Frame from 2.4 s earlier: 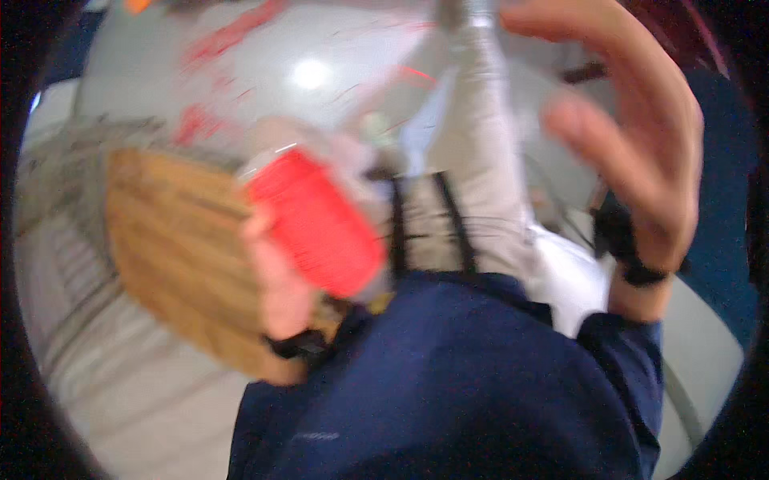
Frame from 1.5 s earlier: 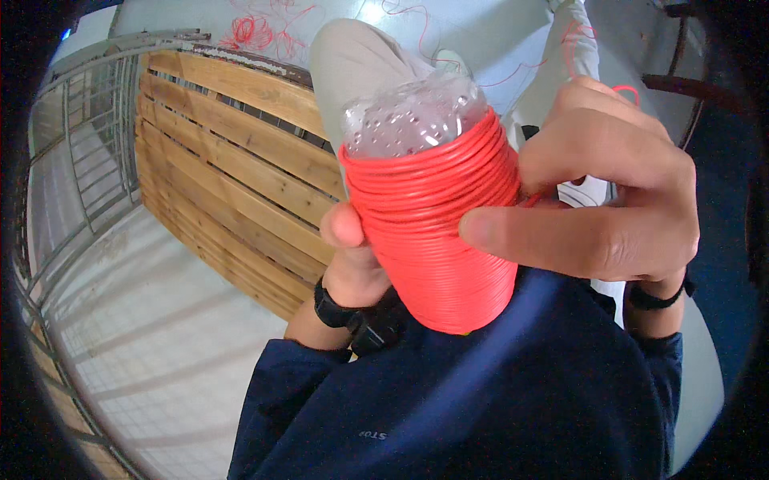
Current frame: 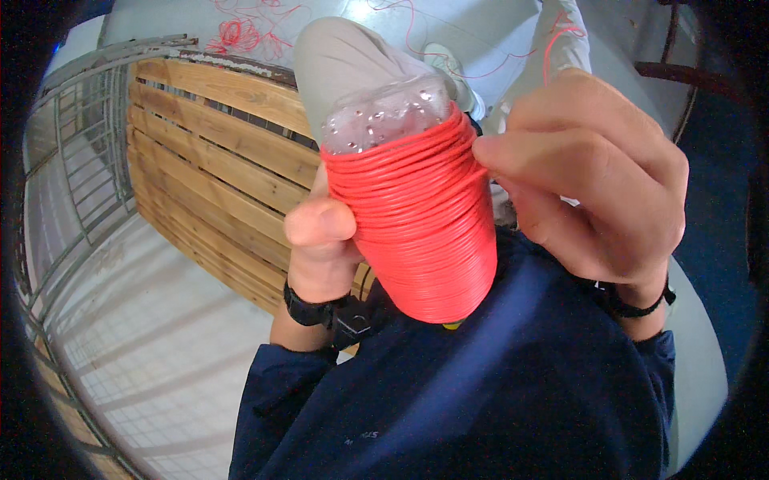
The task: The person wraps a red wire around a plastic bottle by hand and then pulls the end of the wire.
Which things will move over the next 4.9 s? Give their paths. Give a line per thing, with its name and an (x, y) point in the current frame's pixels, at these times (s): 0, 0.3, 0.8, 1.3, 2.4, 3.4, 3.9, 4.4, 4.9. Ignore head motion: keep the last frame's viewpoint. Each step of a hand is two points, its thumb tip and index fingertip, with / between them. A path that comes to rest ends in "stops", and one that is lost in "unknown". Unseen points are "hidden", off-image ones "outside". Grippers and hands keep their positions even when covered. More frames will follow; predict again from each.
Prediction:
clear plastic bottle wrapped in red wire: (411, 198) (412, 206) (401, 213) (396, 215) (394, 207) (389, 224) (386, 232) (388, 229) (404, 212)
long red wire: (483, 172) (482, 194) (478, 216) (482, 226) (473, 205) (466, 213) (505, 187) (493, 205) (466, 186)
left hand: (343, 218)/(397, 104) (311, 237)/(385, 107) (307, 280)/(405, 96) (259, 270)/(411, 82) (247, 261)/(406, 86) (265, 264)/(413, 102) (254, 265)/(416, 105) (277, 270)/(411, 110) (283, 222)/(399, 120)
right hand: (515, 176)/(501, 154) (519, 190)/(495, 174) (506, 216)/(503, 200) (512, 237)/(490, 206) (505, 211)/(497, 199) (479, 244)/(462, 221) (487, 251)/(459, 230) (490, 254)/(456, 246) (483, 220)/(441, 194)

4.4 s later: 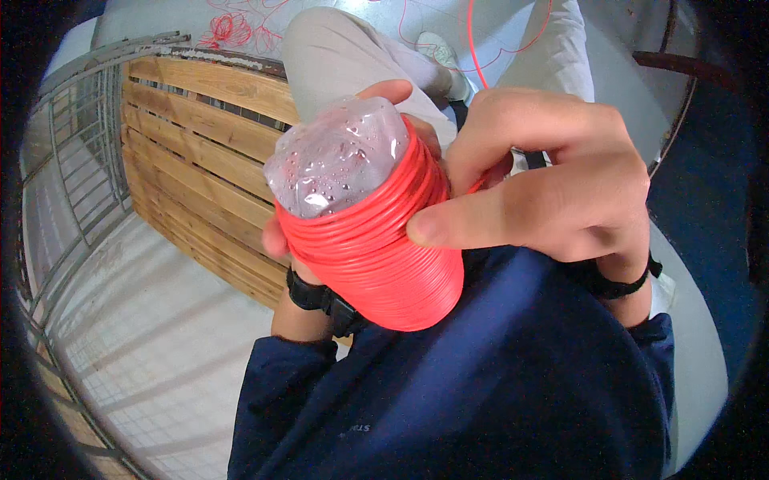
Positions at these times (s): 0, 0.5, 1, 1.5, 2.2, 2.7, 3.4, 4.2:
clear plastic bottle wrapped in red wire: (367, 216) (385, 197) (381, 213) (402, 197) (390, 221) (392, 216) (393, 218) (386, 209)
long red wire: (477, 184) (446, 164) (454, 174) (503, 140) (516, 169) (521, 159) (479, 223) (473, 214)
left hand: (244, 263)/(392, 91) (251, 212)/(380, 103) (213, 251)/(403, 61) (299, 194)/(412, 78) (270, 269)/(422, 74) (231, 262)/(431, 79) (238, 196)/(430, 91) (209, 197)/(418, 56)
right hand: (477, 239)/(435, 231) (468, 202)/(418, 174) (486, 248)/(427, 214) (488, 223)/(425, 203) (522, 242)/(477, 220) (521, 254)/(479, 213) (506, 227)/(471, 197) (506, 228)/(472, 191)

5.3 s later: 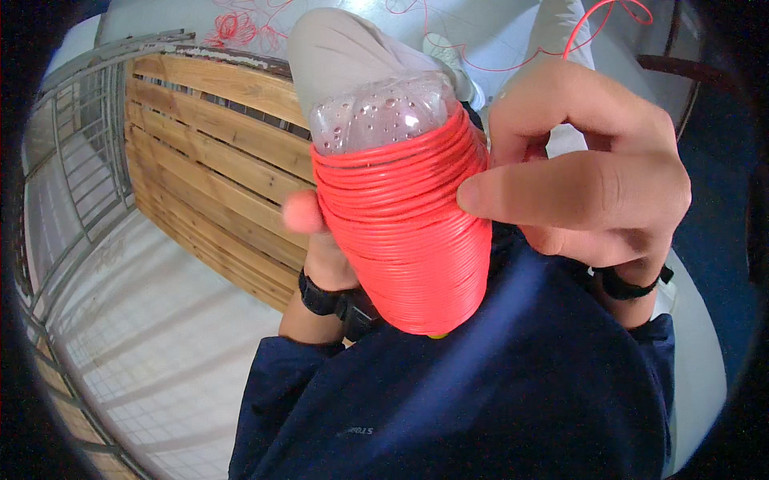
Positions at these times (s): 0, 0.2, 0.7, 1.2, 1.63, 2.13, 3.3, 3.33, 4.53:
clear plastic bottle wrapped in red wire: (404, 202) (392, 201) (376, 207) (354, 224) (360, 222) (366, 216) (355, 231) (353, 231) (358, 203)
long red wire: (529, 156) (483, 198) (464, 208) (443, 238) (441, 225) (444, 215) (461, 200) (461, 203) (442, 177)
left hand: (233, 259)/(389, 127) (234, 253)/(386, 119) (248, 237)/(403, 87) (232, 235)/(400, 64) (228, 278)/(407, 73) (195, 256)/(398, 69) (248, 252)/(415, 65) (246, 257)/(409, 67) (221, 247)/(391, 69)
right hand: (522, 205)/(485, 192) (512, 219)/(477, 185) (511, 252)/(470, 188) (492, 248)/(455, 214) (496, 244)/(463, 208) (482, 239)/(465, 195) (493, 202)/(499, 178) (492, 202)/(497, 178) (485, 192)/(465, 172)

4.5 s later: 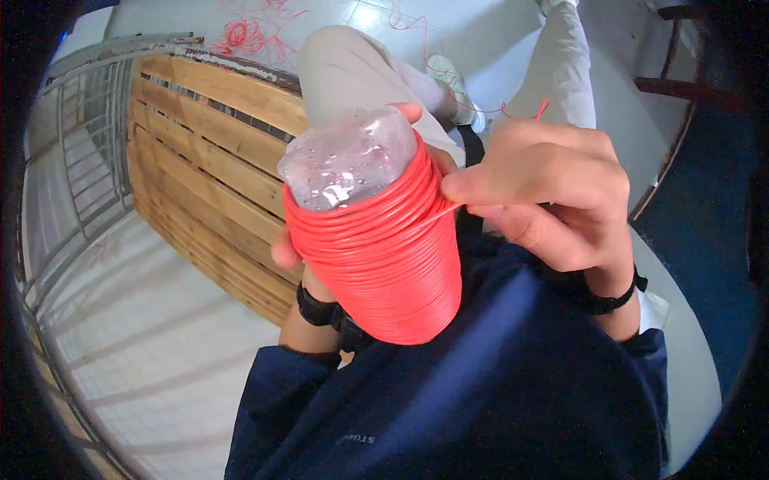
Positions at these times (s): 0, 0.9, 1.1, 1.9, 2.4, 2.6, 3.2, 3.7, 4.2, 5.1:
clear plastic bottle wrapped in red wire: (375, 226) (379, 213) (374, 215) (378, 220) (377, 216) (378, 220) (374, 218) (374, 210) (379, 210) (386, 211)
long red wire: (454, 206) (439, 180) (442, 184) (446, 205) (440, 190) (439, 194) (433, 191) (455, 184) (462, 180) (474, 197)
left hand: (240, 261)/(408, 99) (271, 223)/(391, 114) (250, 235)/(393, 115) (233, 261)/(382, 117) (234, 233)/(412, 110) (260, 215)/(396, 124) (233, 243)/(397, 96) (235, 242)/(407, 99) (268, 187)/(373, 116) (244, 198)/(411, 99)
right hand: (492, 221)/(475, 203) (477, 196)/(453, 169) (477, 199)/(453, 170) (494, 223)/(472, 194) (483, 212)/(460, 185) (484, 211)/(462, 186) (481, 207)/(451, 181) (470, 201)/(463, 166) (466, 209)/(485, 162) (489, 213)/(495, 176)

